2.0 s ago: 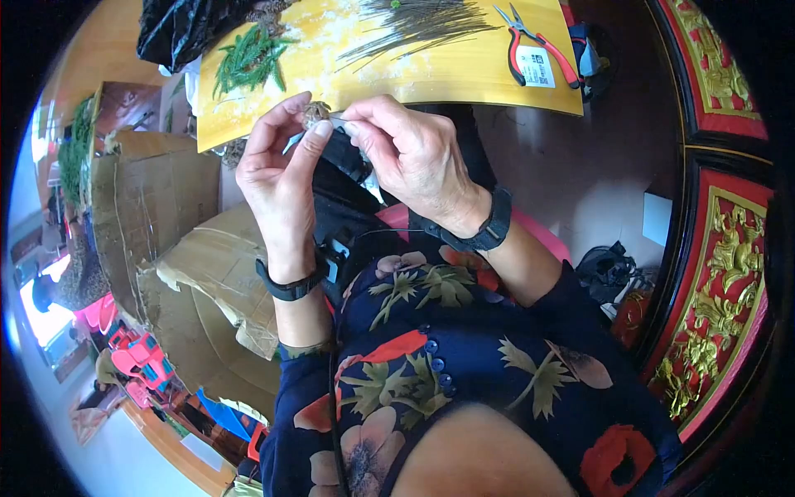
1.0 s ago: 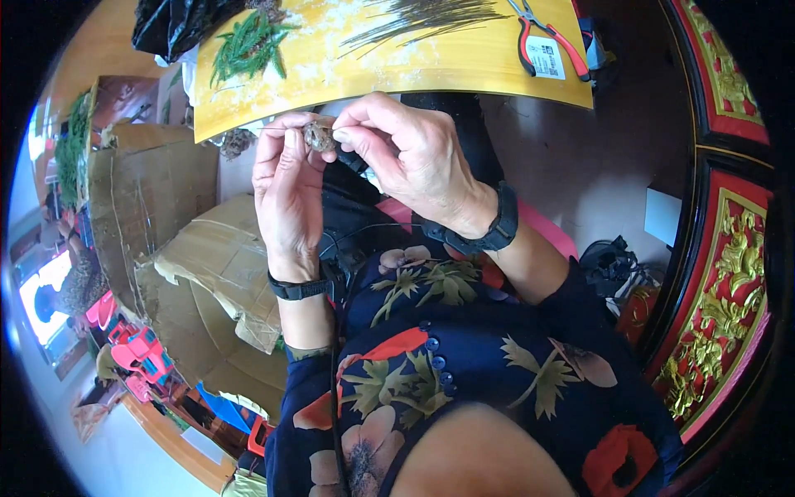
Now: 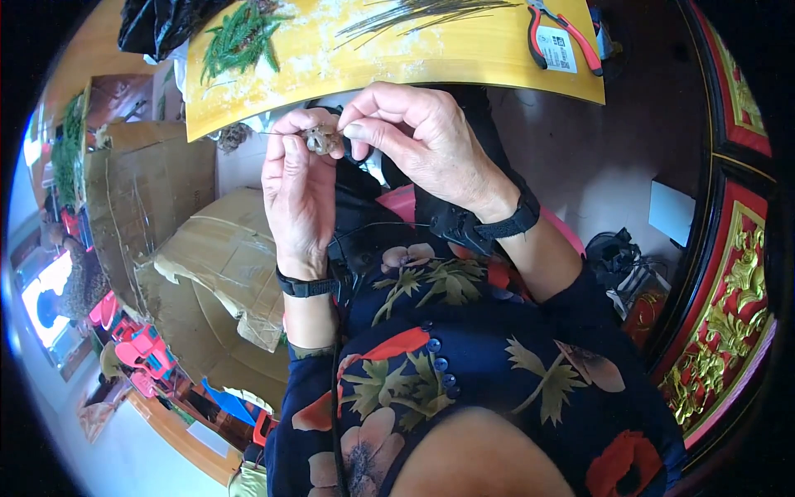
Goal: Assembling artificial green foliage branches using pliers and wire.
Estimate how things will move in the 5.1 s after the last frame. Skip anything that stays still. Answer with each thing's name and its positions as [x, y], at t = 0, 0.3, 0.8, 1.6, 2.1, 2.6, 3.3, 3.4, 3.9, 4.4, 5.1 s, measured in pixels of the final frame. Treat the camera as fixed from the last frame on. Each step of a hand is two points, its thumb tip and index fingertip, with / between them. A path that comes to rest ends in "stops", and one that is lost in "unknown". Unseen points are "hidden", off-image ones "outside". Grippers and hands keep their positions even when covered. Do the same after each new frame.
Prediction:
small brown pine cone: [322, 139] [334, 143] [350, 173] [360, 174] [348, 159] [350, 153] [352, 145] [347, 148] [351, 152] [355, 157] [356, 136]
thin dark wire: [311, 133] [316, 135] [355, 152] [355, 125] [363, 112] [362, 116] [360, 122] [353, 126] hidden hidden hidden
left hand: [286, 137]/[310, 120] [297, 140]/[324, 125] [325, 154]/[346, 154] [353, 147]/[361, 132] [347, 138]/[357, 149] [340, 141]/[353, 150] [357, 151]/[361, 153] [356, 150]/[354, 150] [343, 157]/[365, 168] [364, 163]/[379, 169] [360, 135]/[371, 143]
right hand: [358, 126]/[347, 127] [365, 123]/[358, 124] [369, 143]/[364, 141] [358, 141]/[350, 143] [369, 118]/[369, 117] [368, 135]/[357, 131] [371, 139]/[367, 125] [370, 143]/[362, 125] [378, 147]/[360, 141] [376, 145]/[370, 134] [370, 124]/[362, 124]

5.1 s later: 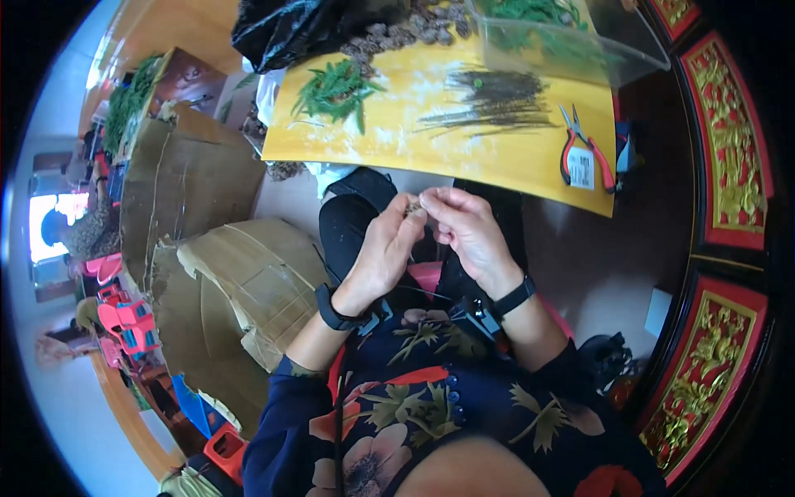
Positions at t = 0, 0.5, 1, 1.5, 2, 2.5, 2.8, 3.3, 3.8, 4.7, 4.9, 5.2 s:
small brown pine cone: [414, 207] [418, 214] [416, 220] [413, 218] [408, 222] [415, 212] [411, 213] [414, 220] [409, 223] [434, 204] [442, 194] [441, 200]
green artificial fir sprig: [330, 91] [336, 89] [315, 85] [332, 68] [332, 72] [366, 141] [395, 175] [400, 182] [396, 186] [419, 164] [425, 156] [427, 160]
left hand: [419, 208]/[423, 217] [312, 99]/[300, 111] [302, 73]/[307, 64] [310, 60]/[312, 62] [306, 72]/[313, 71] [337, 165]/[352, 148] [377, 209]/[386, 190] [177, 386]/[205, 198] outside [356, 262]/[351, 232] [373, 271]/[372, 256] [349, 216]/[347, 199]
right hand: [427, 202]/[420, 200] [434, 196]/[427, 197] [429, 203]/[420, 205] [427, 203]/[417, 207] [422, 204]/[413, 208] [433, 188]/[420, 186] [422, 197]/[416, 195] [425, 201]/[418, 200] [421, 203]/[415, 202] [448, 185]/[437, 181] [462, 175]/[451, 173] [460, 182]/[449, 178]

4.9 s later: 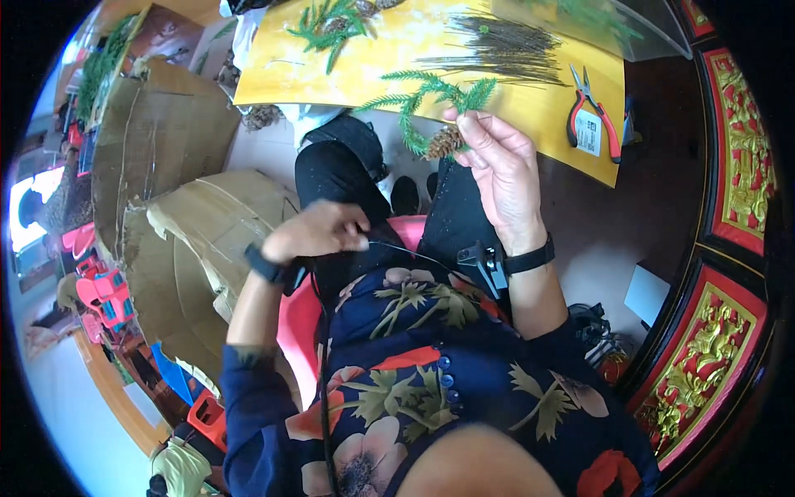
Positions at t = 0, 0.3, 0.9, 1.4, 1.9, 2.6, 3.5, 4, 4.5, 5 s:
small brown pine cone: [443, 143] [442, 149] [402, 171] [406, 191] [401, 196] [389, 208] [375, 262] [402, 335] [408, 323] [380, 278]
green artificial fir sprig: [427, 99] [429, 104] [387, 127] [383, 145] [380, 148] [370, 155] [341, 239] [364, 308] [383, 312] [347, 252]
left hand: [358, 225]/[357, 208] [334, 164]/[331, 147] [338, 173]/[335, 164] [433, 208]/[434, 185] [367, 234]/[380, 187] [346, 188]/[340, 158] [365, 193]/[365, 175] [285, 281]/[305, 288] [349, 309]/[350, 293] [313, 248]/[322, 229]
right hand: [469, 124]/[455, 121] [465, 131]/[452, 126] [415, 151]/[408, 148] [415, 166]/[403, 163] [410, 173]/[402, 176] [400, 181]/[394, 183] [371, 249]/[368, 243] [402, 324]/[403, 320] [414, 311]/[413, 307] [394, 269]/[386, 260]

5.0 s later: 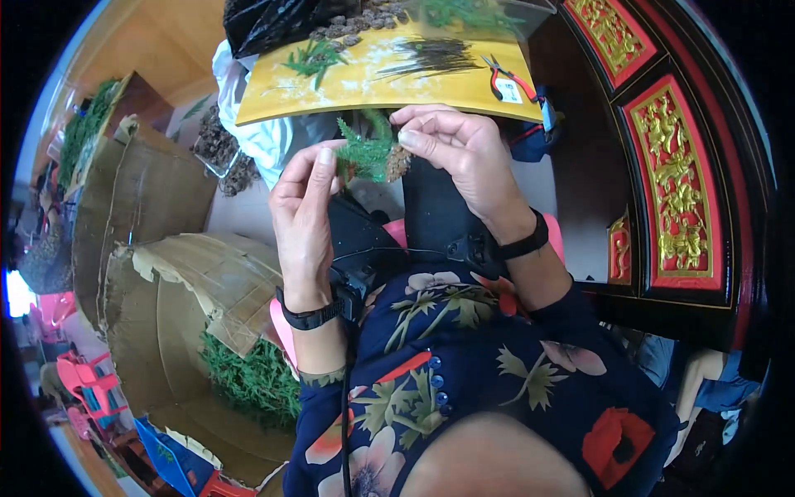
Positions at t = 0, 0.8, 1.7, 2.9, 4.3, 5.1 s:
small brown pine cone: [397, 163] [417, 172] [413, 188] [421, 180] [425, 174] hidden
green artificial fir sprig: [366, 149] [361, 136] [364, 132] [356, 127] [356, 119] [356, 132]
left hand: [336, 157]/[341, 145] [322, 158]/[324, 142] [322, 151]/[322, 128] [323, 155]/[323, 133] [319, 150]/[320, 133] [304, 157]/[321, 132]
right hand: [407, 143]/[399, 145] [433, 159]/[430, 152] [422, 173]/[421, 169] [430, 162]/[423, 155] [439, 155]/[429, 147] unknown

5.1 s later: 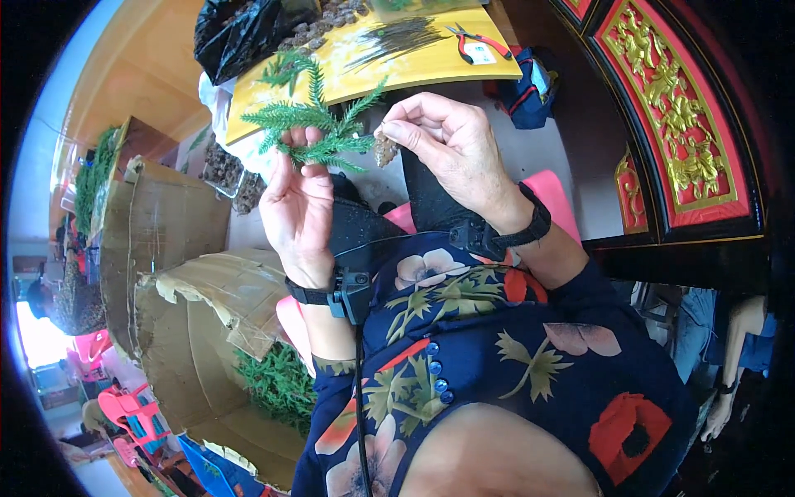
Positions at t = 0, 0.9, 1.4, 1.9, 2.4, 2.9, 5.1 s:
green artificial fir sprig: [317, 124] [312, 102] [324, 106] [331, 114] [334, 124] stops
left hand: [273, 159]/[283, 133] [292, 153]/[295, 130] [309, 145]/[299, 124] [317, 146]/[305, 125] [328, 153]/[309, 118] [311, 150]/[305, 124] [289, 152]/[294, 137]

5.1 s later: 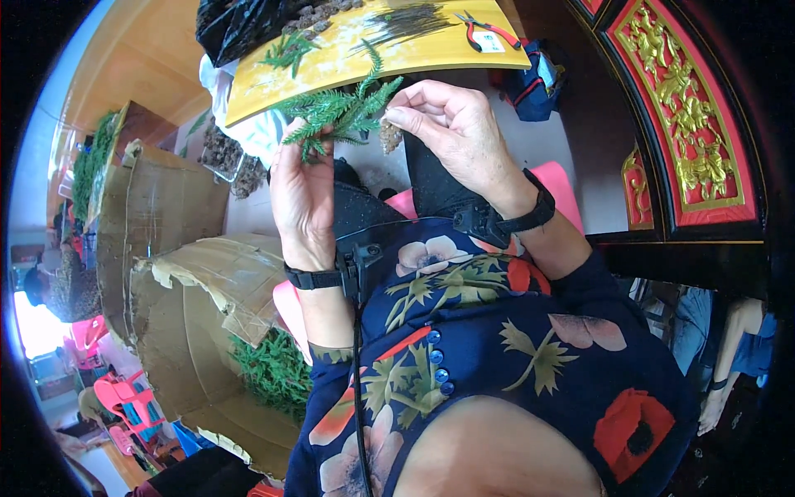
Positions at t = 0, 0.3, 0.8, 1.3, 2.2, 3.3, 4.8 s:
small brown pine cone: [390, 135] [390, 135] [390, 136] [400, 114] [363, 138] hidden [357, 199]
green artificial fir sprig: [340, 108] [340, 106] [341, 102] [347, 101] [329, 105] [340, 100] [394, 197]
left hand: [292, 132]/[298, 117] [289, 136]/[300, 118] [295, 131]/[295, 111] [300, 128]/[299, 111] [313, 123]/[312, 112] [327, 123]/[329, 109] [354, 164]/[363, 153]
right hand: [394, 114]/[390, 113] [393, 115]/[388, 111] [395, 117]/[388, 110] [411, 93]/[402, 95] [356, 110]/[359, 104] [360, 122]/[352, 102] [366, 154]/[353, 153]

